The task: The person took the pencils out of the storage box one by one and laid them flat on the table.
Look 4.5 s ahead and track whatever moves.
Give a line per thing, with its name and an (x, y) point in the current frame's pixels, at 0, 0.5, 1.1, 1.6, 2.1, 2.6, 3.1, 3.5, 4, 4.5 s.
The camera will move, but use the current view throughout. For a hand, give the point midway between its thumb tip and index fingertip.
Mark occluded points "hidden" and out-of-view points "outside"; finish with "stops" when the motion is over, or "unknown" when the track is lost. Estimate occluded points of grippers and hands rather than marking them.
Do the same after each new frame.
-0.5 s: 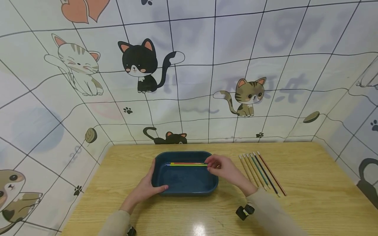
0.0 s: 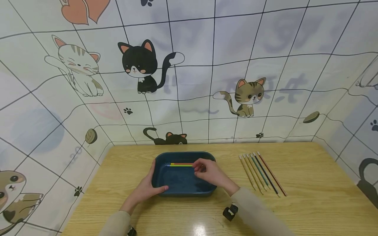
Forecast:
neon yellow-green pencil: (187, 166) (187, 166) (186, 166) (184, 172) (183, 174) (183, 174) (182, 174) (186, 171) (198, 168) (221, 167)
right hand: (196, 171) (191, 170) (191, 167) (190, 172) (189, 177) (188, 177) (188, 177) (191, 174) (204, 171) (227, 170)

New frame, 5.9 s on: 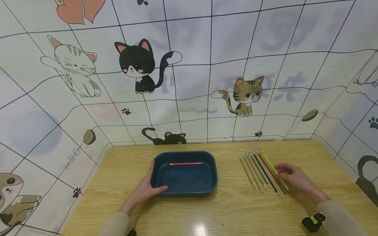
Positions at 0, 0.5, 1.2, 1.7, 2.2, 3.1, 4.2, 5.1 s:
right hand: (278, 172) (280, 172) (280, 173) (279, 173) (273, 168) (245, 167) (219, 162) (199, 167)

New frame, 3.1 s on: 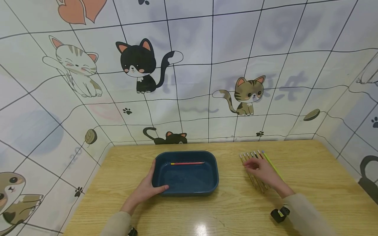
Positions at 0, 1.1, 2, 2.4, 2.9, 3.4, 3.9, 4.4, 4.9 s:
red pencil with yellow eraser: (188, 163) (188, 163) (188, 163) (188, 163) (188, 163) (187, 164) (186, 168) (184, 173) (183, 176)
right hand: (247, 167) (220, 162) (200, 167) (193, 169) (186, 170) (185, 166) (184, 172) (185, 176) (186, 178)

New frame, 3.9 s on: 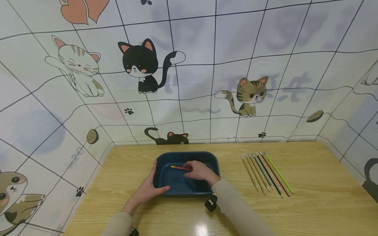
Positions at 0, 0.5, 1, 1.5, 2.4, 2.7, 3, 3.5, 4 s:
red pencil with yellow eraser: (187, 169) (186, 174) (184, 177) (185, 177) (183, 169) (188, 166) (193, 165) (211, 167) (229, 169)
right hand: (186, 173) (186, 177) (187, 178) (186, 178) (186, 172) (191, 169) (197, 167) (215, 169) (233, 171)

